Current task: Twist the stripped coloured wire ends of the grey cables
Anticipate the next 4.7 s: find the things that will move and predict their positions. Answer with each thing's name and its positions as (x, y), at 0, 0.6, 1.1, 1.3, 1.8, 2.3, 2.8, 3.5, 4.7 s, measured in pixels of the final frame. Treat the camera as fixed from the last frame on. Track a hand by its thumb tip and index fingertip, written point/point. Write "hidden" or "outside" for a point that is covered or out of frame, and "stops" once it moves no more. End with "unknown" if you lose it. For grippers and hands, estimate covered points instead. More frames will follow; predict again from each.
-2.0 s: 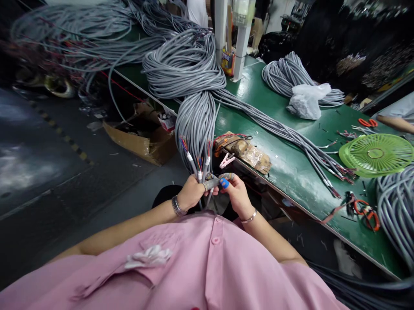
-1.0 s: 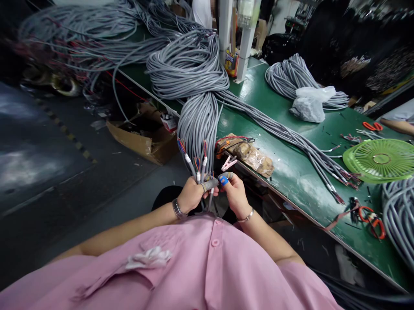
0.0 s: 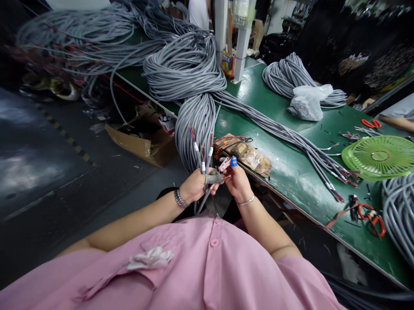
bunch of grey cables with stripped coloured ends: (203, 166) (197, 169) (199, 167) (200, 167) (202, 177) (198, 175) (199, 176) stops
left hand: (222, 177)/(220, 181) (218, 179)/(216, 183) (219, 175)/(218, 178) (220, 176)/(217, 179) (221, 189)/(217, 191) (218, 184)/(215, 188) (218, 184)/(216, 188) stops
right hand: (234, 158)/(225, 164) (235, 159)/(225, 164) (236, 154)/(223, 160) (238, 155)/(223, 161) (220, 183)/(222, 182) (225, 177)/(222, 178) (220, 180)/(221, 181) (218, 178)/(220, 180) (218, 182)/(220, 183)

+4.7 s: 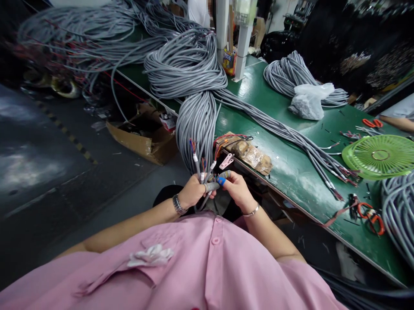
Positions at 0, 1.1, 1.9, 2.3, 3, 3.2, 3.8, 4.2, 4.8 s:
bunch of grey cables with stripped coloured ends: (202, 173) (204, 163) (199, 163) (201, 164) (196, 167) stops
left hand: (220, 185)/(215, 188) (221, 174)/(220, 177) (217, 174)/(217, 176) (219, 174)/(217, 177) (216, 177)/(214, 180) (218, 175)/(217, 177) (218, 176)/(217, 178) (215, 176)/(211, 179) (217, 174)/(212, 177)
right hand: (219, 180)/(221, 181) (235, 157)/(225, 161) (236, 157)/(222, 162) (235, 154)/(224, 160) (231, 160)/(226, 164) (234, 160)/(225, 165) (237, 157)/(224, 161) (233, 161)/(225, 164) (232, 158)/(225, 163)

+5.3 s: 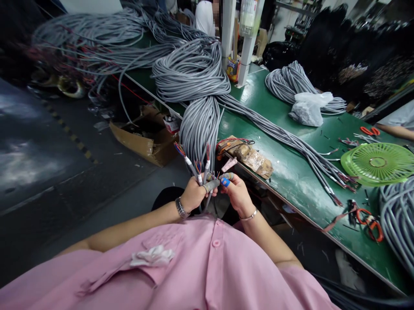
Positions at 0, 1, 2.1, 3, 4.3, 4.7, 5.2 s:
bunch of grey cables with stripped coloured ends: (200, 175) (201, 168) (204, 166) (199, 167) (200, 167) (201, 168) (197, 168)
right hand: (224, 179)/(223, 178) (235, 162)/(227, 168) (238, 158)/(229, 164) (236, 160)/(227, 163) stops

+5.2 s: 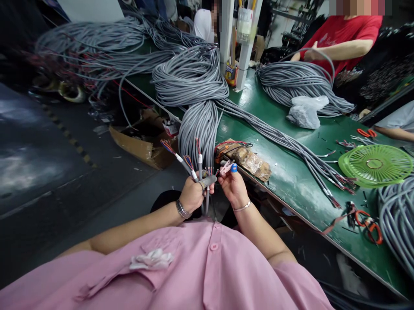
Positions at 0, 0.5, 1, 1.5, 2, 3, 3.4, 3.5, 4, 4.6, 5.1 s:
left hand: (215, 179)/(211, 182) (216, 180)/(213, 183) (215, 185)/(212, 187) (217, 186)/(214, 189) (216, 185)/(212, 191) (215, 176)/(213, 179) (218, 178)/(217, 181) (218, 179)/(216, 181) (216, 179)/(213, 182) (219, 179)/(215, 182) (215, 183)/(212, 185)
right hand: (234, 164)/(227, 167) (235, 164)/(226, 167) (220, 181)/(220, 182) (220, 181)/(221, 182) (219, 182)/(218, 181) (232, 166)/(225, 172) (234, 161)/(224, 165) (235, 162)/(224, 166) (232, 165)/(224, 168) (235, 163)/(227, 167) (239, 170)/(228, 174)

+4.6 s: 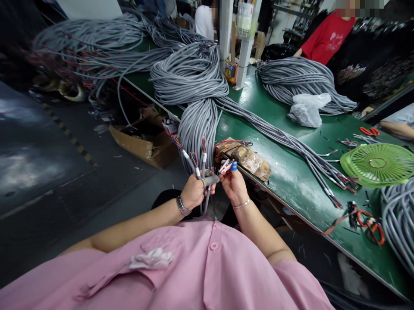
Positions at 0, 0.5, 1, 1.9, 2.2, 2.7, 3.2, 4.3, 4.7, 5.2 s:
bunch of grey cables with stripped coloured ends: (198, 171) (194, 175) (195, 190) (192, 190) (191, 202) (165, 200) (197, 182) (191, 181) stops
left hand: (218, 179)/(214, 182) (214, 183)/(211, 185) (215, 195)/(212, 198) (216, 203)/(218, 196) (212, 212)/(214, 209) (168, 193)/(175, 187) (213, 193)/(219, 188) (210, 188)/(206, 194) stops
right hand: (234, 162)/(226, 166) (238, 170)/(228, 173) (235, 187)/(228, 186) (225, 205)/(223, 195) (211, 210)/(208, 207) (245, 203)/(240, 202) (213, 195)/(210, 197) (216, 185)/(215, 183) (213, 184)/(214, 186) (211, 183)/(212, 185)

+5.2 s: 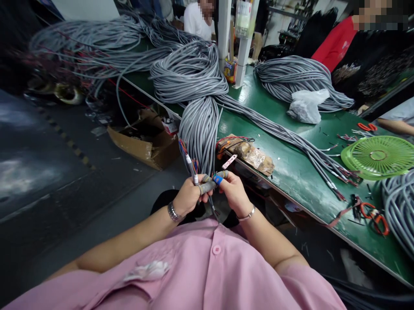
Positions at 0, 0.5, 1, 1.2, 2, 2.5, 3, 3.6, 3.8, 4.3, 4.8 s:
bunch of grey cables with stripped coloured ends: (196, 176) (194, 172) (198, 167) (204, 165) (209, 165) stops
left hand: (215, 185)/(211, 191) (214, 181)/(211, 187) (212, 178)/(209, 182) (216, 177)/(215, 180) (218, 177)/(220, 180) (219, 177)/(218, 180) (218, 179)/(217, 182) (221, 177)/(219, 180) stops
right hand: (216, 177)/(216, 179) (218, 176)/(219, 179) (239, 166)/(230, 171) (239, 159)/(227, 163) (237, 157)/(227, 160) (238, 157)/(229, 160) (239, 159)/(226, 161) (239, 160)/(231, 166) (239, 157)/(225, 160) stops

